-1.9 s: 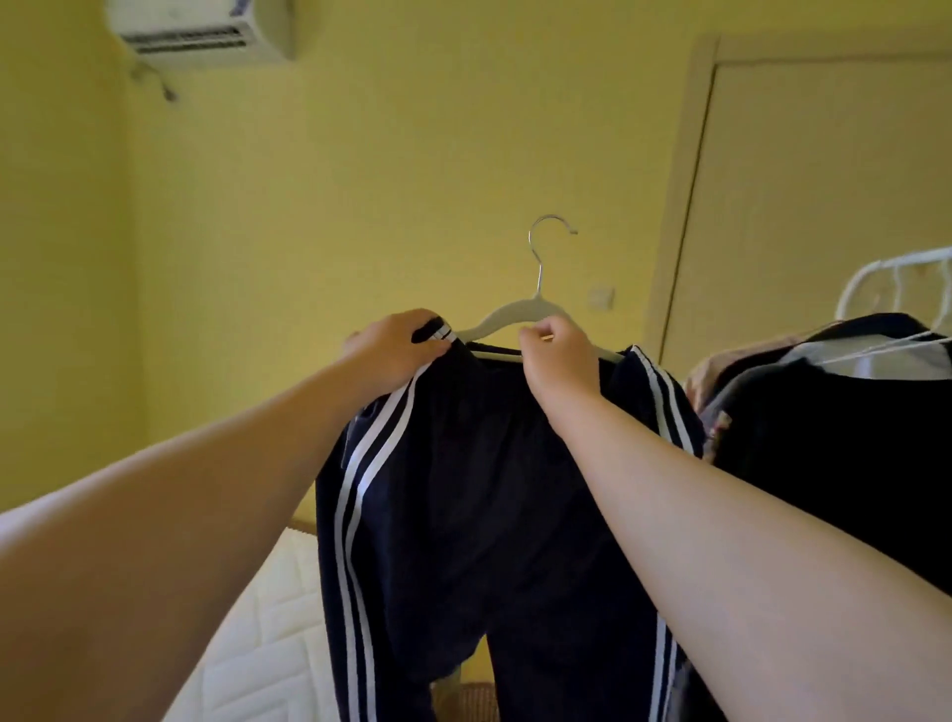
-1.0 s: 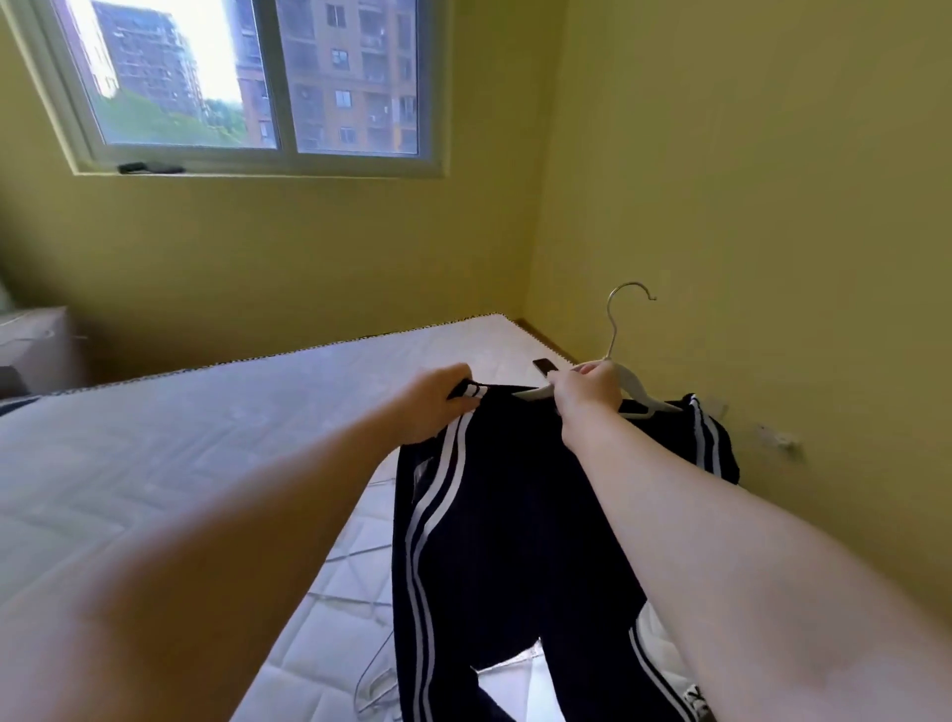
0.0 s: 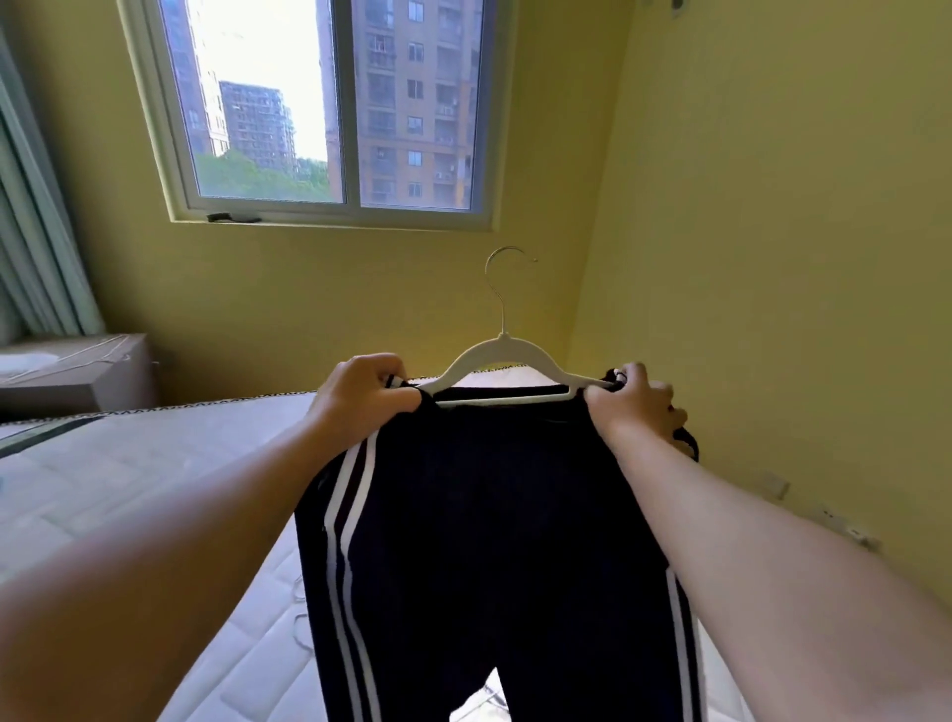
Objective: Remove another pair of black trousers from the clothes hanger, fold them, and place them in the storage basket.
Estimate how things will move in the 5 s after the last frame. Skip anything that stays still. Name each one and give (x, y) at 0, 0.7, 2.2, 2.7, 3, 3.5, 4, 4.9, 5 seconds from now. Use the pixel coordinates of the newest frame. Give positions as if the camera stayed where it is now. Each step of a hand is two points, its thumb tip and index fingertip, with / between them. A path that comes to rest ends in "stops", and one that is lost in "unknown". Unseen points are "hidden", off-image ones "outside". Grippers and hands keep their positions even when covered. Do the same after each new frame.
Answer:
black trousers with white side stripes: (498, 558) (430, 584) (418, 571) (504, 647) (551, 670) (535, 703) (530, 636) (468, 467) (460, 454)
pale grey-green plastic hanger: (503, 357) (498, 425) (408, 374) (431, 341) (423, 514) (375, 565) stops
left hand: (416, 397)/(403, 397) (423, 414)/(419, 401) (372, 340)/(357, 377) (354, 321)/(375, 327) (367, 453)/(389, 456) (435, 547)/(428, 579) (501, 528)/(513, 525) (507, 248)/(510, 245) (515, 233)/(513, 226)
right hand: (610, 390)/(614, 387) (487, 376)/(494, 402) (597, 423)/(586, 425) (528, 520)/(554, 518) (615, 502)/(642, 503) (573, 585)/(590, 594) (549, 478)/(563, 501) (491, 284)/(488, 264) (490, 265)/(490, 241)

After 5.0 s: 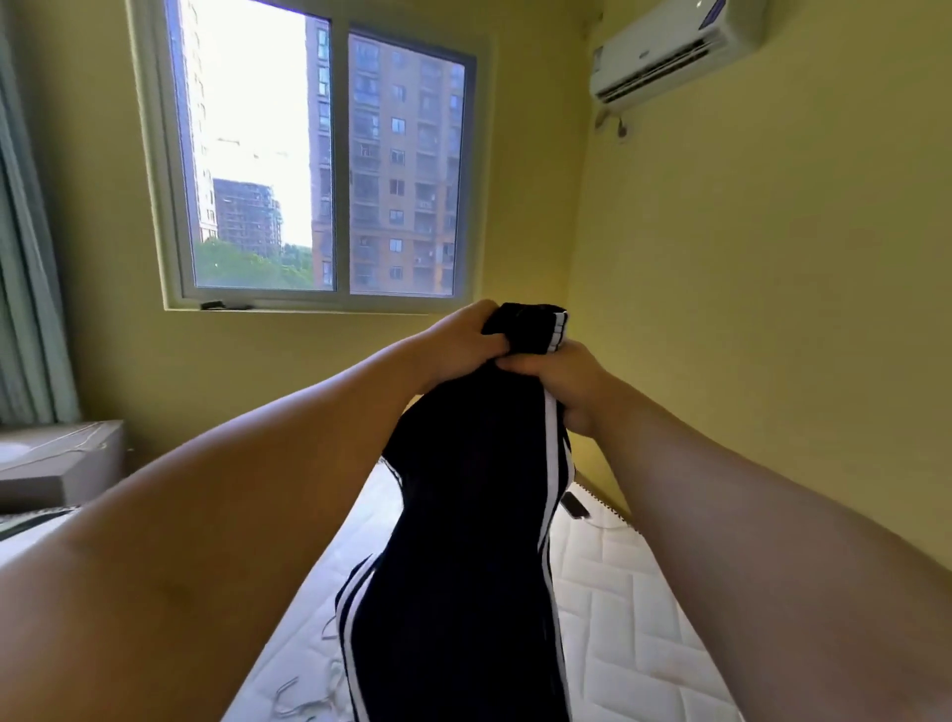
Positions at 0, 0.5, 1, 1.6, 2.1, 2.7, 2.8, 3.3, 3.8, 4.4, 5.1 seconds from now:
black trousers with white side stripes: (473, 536) (491, 500) (492, 479) (477, 518) (482, 537) (442, 515) (436, 518) (338, 707) outside (67, 458) outside
left hand: (515, 340)/(511, 333) (448, 365)/(441, 357) (410, 259)/(383, 239) (402, 328)/(383, 331) (529, 319)/(520, 317) (410, 239)/(425, 237) (414, 280)/(414, 260) (294, 332)/(295, 382) (26, 472)/(56, 475) outside outside
right hand: (495, 366)/(493, 347) (528, 309)/(550, 289) (603, 272)/(627, 280) (579, 329)/(597, 328) (531, 276)/(482, 296) (464, 272)/(488, 258) (450, 256)/(480, 235) (376, 338)/(415, 362) (244, 433)/(280, 436) (146, 161)/(157, 167) (31, 562)/(50, 583)

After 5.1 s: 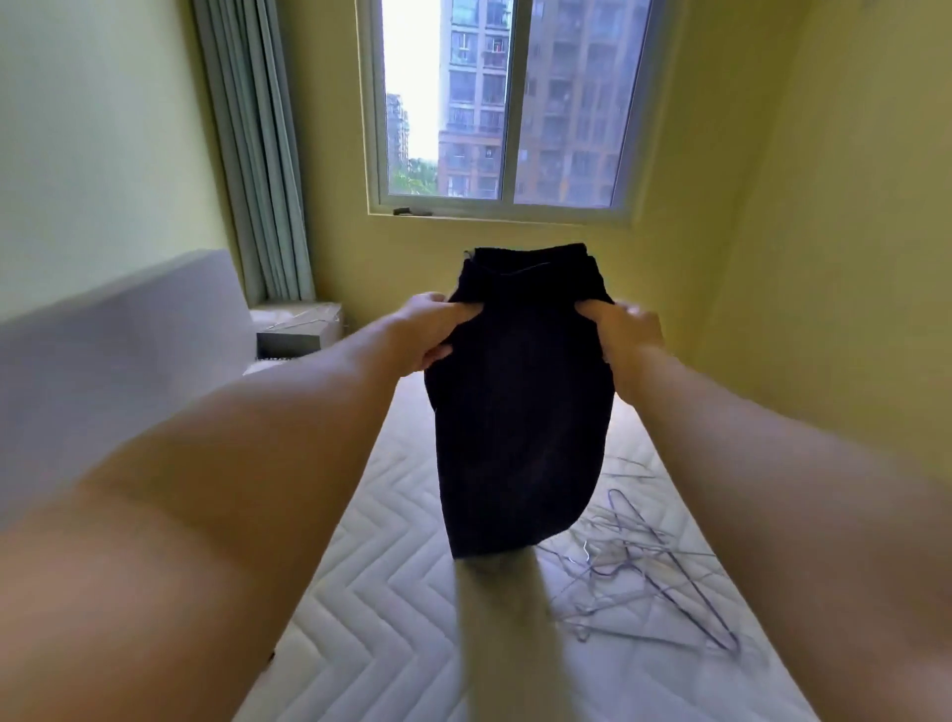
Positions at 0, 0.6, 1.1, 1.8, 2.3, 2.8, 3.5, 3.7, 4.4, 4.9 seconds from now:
black trousers with white side stripes: (518, 417) (486, 573) (487, 579) (487, 618) (488, 632) (496, 569) (505, 576) (509, 564) (533, 554) (551, 511)
left hand: (484, 302)/(470, 315) (453, 490)/(458, 492) (459, 498)/(456, 506) (468, 571)/(427, 573) (459, 589)/(457, 591) (472, 534)/(476, 545) (484, 548)/(492, 552) (474, 524)/(464, 520) (505, 501)/(500, 529) (498, 430)/(530, 465)
right hand: (572, 305)/(571, 320) (517, 488)/(522, 493) (515, 497)/(513, 500) (510, 593)/(538, 589) (510, 603)/(525, 608) (523, 546)/(515, 555) (535, 552)/(524, 559) (541, 530)/(540, 532) (558, 491)/(548, 491) (574, 443)/(571, 441)

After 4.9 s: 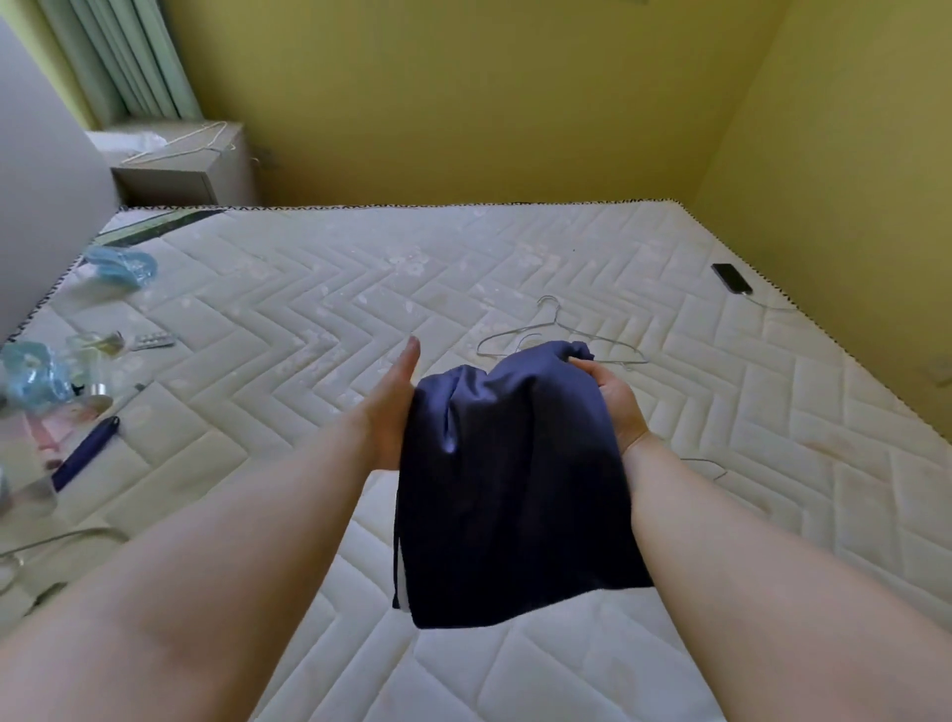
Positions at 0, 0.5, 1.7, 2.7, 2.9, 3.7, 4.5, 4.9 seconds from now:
black trousers with white side stripes: (513, 484) (517, 348) (548, 259) (405, 333) (406, 343) (474, 498) (481, 548) (470, 582)
left hand: (426, 340)/(482, 395) (446, 245)/(471, 283) (427, 89)/(446, 64) (221, 47)/(243, 83) (257, 57)/(266, 90) (431, 353)/(430, 355) (423, 608)/(426, 590) (436, 553)/(377, 563)
right hand: (559, 365)/(556, 374) (606, 217)/(585, 229) outside/(587, 30) (423, 149)/(448, 130) (440, 156)/(464, 143) (544, 367)/(531, 361) (530, 597)/(528, 600) (493, 571)/(547, 581)

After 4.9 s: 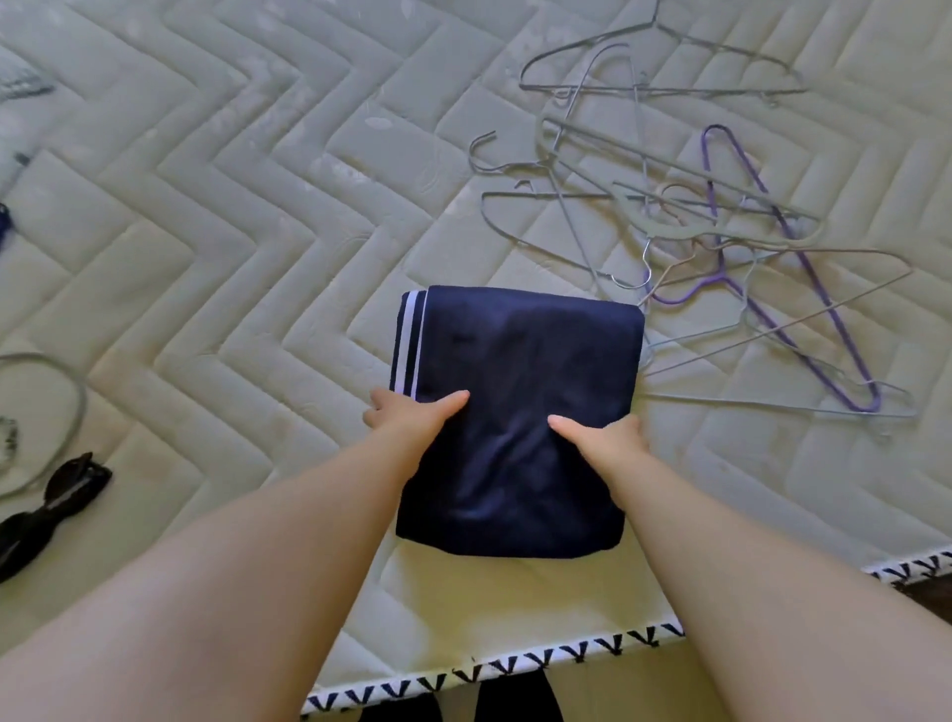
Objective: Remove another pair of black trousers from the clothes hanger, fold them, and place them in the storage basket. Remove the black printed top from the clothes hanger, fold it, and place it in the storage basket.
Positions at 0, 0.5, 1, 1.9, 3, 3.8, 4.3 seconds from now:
black trousers with white side stripes: (513, 421) (521, 431) (625, 429) outside outside outside outside
left hand: (465, 389)/(387, 398) (495, 425)/(487, 424) (629, 370)/(571, 355) outside outside outside unknown
right hand: (546, 412)/(617, 420) (531, 419)/(565, 430) (672, 417)/(656, 410) outside outside outside unknown

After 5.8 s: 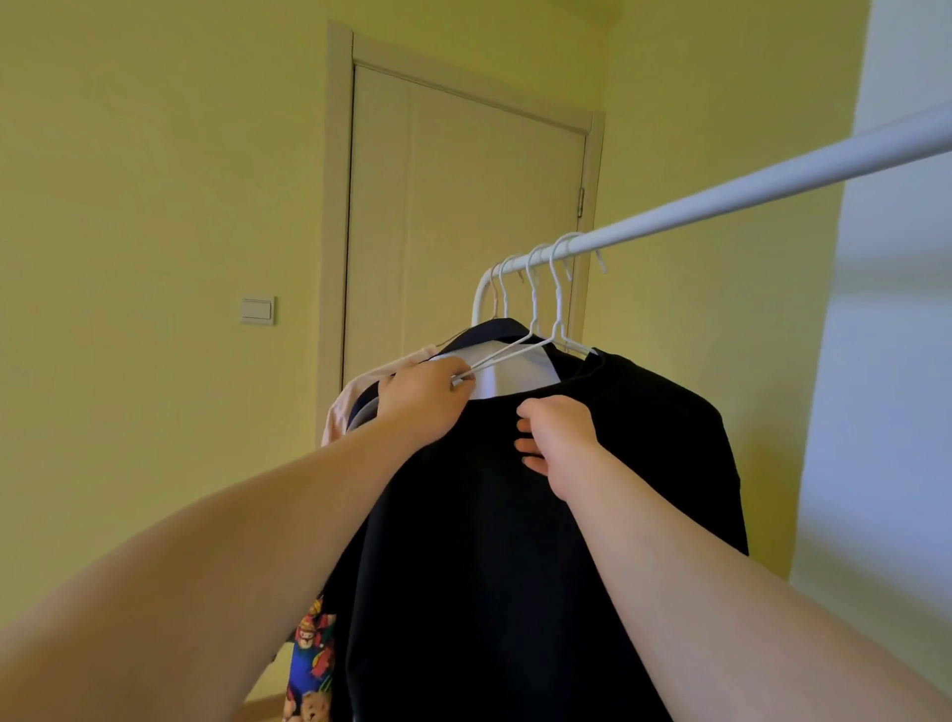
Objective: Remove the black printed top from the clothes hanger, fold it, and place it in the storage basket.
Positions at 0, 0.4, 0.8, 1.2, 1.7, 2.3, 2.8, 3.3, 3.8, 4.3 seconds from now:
black top with teddy bear print: (521, 551) (494, 539) (398, 532) outside hidden hidden hidden hidden hidden hidden
white wire hanger: (553, 342) (524, 309) (393, 228) outside hidden hidden hidden hidden hidden hidden
left hand: (458, 371)/(470, 373) (433, 316)/(431, 330) (269, 248)/(270, 264) outside unknown
right hand: (521, 411)/(521, 412) (484, 377)/(477, 376) (352, 333)/(352, 331) outside unknown

